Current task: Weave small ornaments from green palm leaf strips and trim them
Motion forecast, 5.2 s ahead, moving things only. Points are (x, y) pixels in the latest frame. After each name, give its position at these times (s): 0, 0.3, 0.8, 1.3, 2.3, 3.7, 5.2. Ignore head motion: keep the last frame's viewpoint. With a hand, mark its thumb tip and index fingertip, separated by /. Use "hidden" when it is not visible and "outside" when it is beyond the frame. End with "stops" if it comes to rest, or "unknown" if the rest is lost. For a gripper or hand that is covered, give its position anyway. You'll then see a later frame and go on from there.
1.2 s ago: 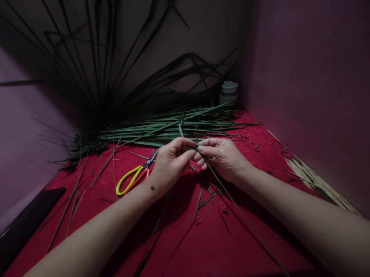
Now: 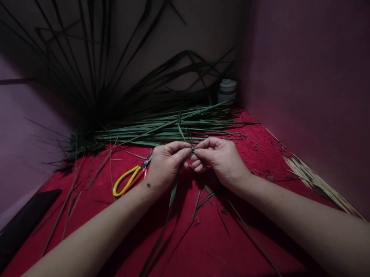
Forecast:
left hand: (194, 149)/(194, 149) (195, 151)/(195, 149) (196, 150)/(195, 149) (193, 149)/(191, 156) (193, 145)/(189, 151) (177, 133)/(178, 142) (133, 120)/(136, 121)

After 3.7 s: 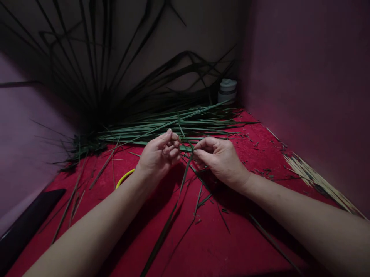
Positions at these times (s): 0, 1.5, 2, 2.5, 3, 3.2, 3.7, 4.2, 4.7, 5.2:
left hand: (177, 133)/(179, 141) (135, 121)/(138, 122) (164, 135)/(170, 135) (173, 141)/(173, 144) (165, 131)/(168, 142) (170, 144)/(172, 144) (188, 148)/(185, 139) (188, 145)/(184, 143) (186, 147)/(187, 138) (185, 150)/(191, 139)
right hand: (195, 152)/(194, 153) (193, 155)/(194, 152) (194, 156)/(194, 153) (194, 156)/(194, 154) (196, 151)/(198, 148) (195, 151)/(198, 148) (192, 153)/(194, 152) (192, 157)/(192, 156) stops

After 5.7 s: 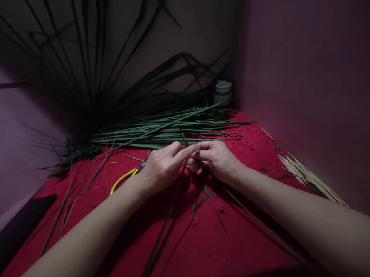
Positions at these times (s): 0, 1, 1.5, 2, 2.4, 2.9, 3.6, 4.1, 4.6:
left hand: (184, 157)/(195, 146) (185, 145)/(185, 138) (185, 149)/(184, 149) (184, 157)/(185, 146) (186, 163)/(190, 142) (173, 168)/(185, 151) (187, 153)/(188, 156) (185, 157)/(186, 161) (188, 154)/(188, 157)
right hand: (190, 154)/(190, 154) (189, 154)/(189, 153) (187, 154)/(189, 154) (188, 153)/(190, 152) (191, 147)/(194, 147) (192, 146)/(193, 146) (188, 151)/(191, 153) stops

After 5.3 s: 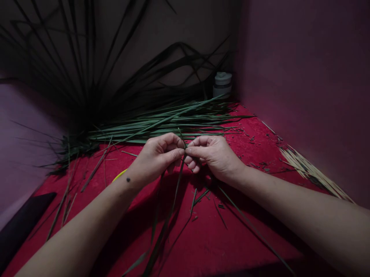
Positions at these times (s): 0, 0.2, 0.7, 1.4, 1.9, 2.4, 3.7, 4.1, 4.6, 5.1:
left hand: (187, 151)/(183, 151) (188, 151)/(183, 151) (187, 152)/(182, 152) (189, 152)/(187, 149) (187, 152)/(185, 152) (190, 151)/(189, 158) (187, 152)/(187, 154) (187, 155)/(189, 160) (190, 152)/(191, 154) (191, 160)/(197, 168)

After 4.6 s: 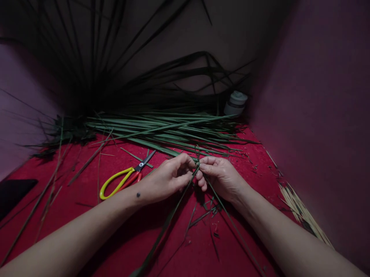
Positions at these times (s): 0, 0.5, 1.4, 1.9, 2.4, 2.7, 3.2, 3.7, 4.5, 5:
woven green palm leaf ornament: (197, 165) (196, 168) (195, 171) (197, 168) (196, 167) (193, 168) (193, 170) (194, 176) stops
left hand: (199, 174)/(199, 175) (197, 181)/(201, 190) (197, 182)/(201, 193) (194, 175)/(200, 170) (193, 174)/(197, 172) (193, 166)/(193, 167) (196, 168)/(193, 168) (172, 136)/(168, 141) (176, 153)/(187, 149) (166, 141)/(174, 139)
right hand: (199, 165)/(199, 167) (194, 166)/(198, 170) (194, 169)/(197, 175) (197, 166)/(198, 170) (196, 170)/(196, 172) (194, 172)/(194, 174) (191, 173)/(193, 176) (191, 179)/(195, 182) (194, 182)/(197, 183) (195, 183)/(197, 184)

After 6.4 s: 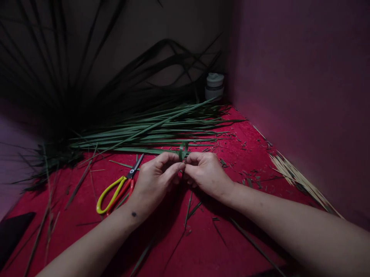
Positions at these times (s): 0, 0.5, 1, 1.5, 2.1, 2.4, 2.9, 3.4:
woven green palm leaf ornament: (183, 155) (180, 158) (182, 157) (186, 148) (183, 152) (184, 157) (186, 155) (181, 157)
left hand: (183, 163)/(181, 166) (176, 159)/(173, 162) (175, 162)/(176, 162) (179, 161)/(174, 163) (180, 162)/(182, 156) (182, 165)/(186, 162) (184, 167)/(187, 160) (174, 158)/(175, 160)
right hand: (186, 167)/(184, 172) (185, 163)/(183, 168) (187, 157)/(184, 160) (189, 151)/(188, 153) (187, 158)/(185, 162) (187, 161)/(186, 165) (189, 162)/(187, 165) (187, 160)/(183, 165)

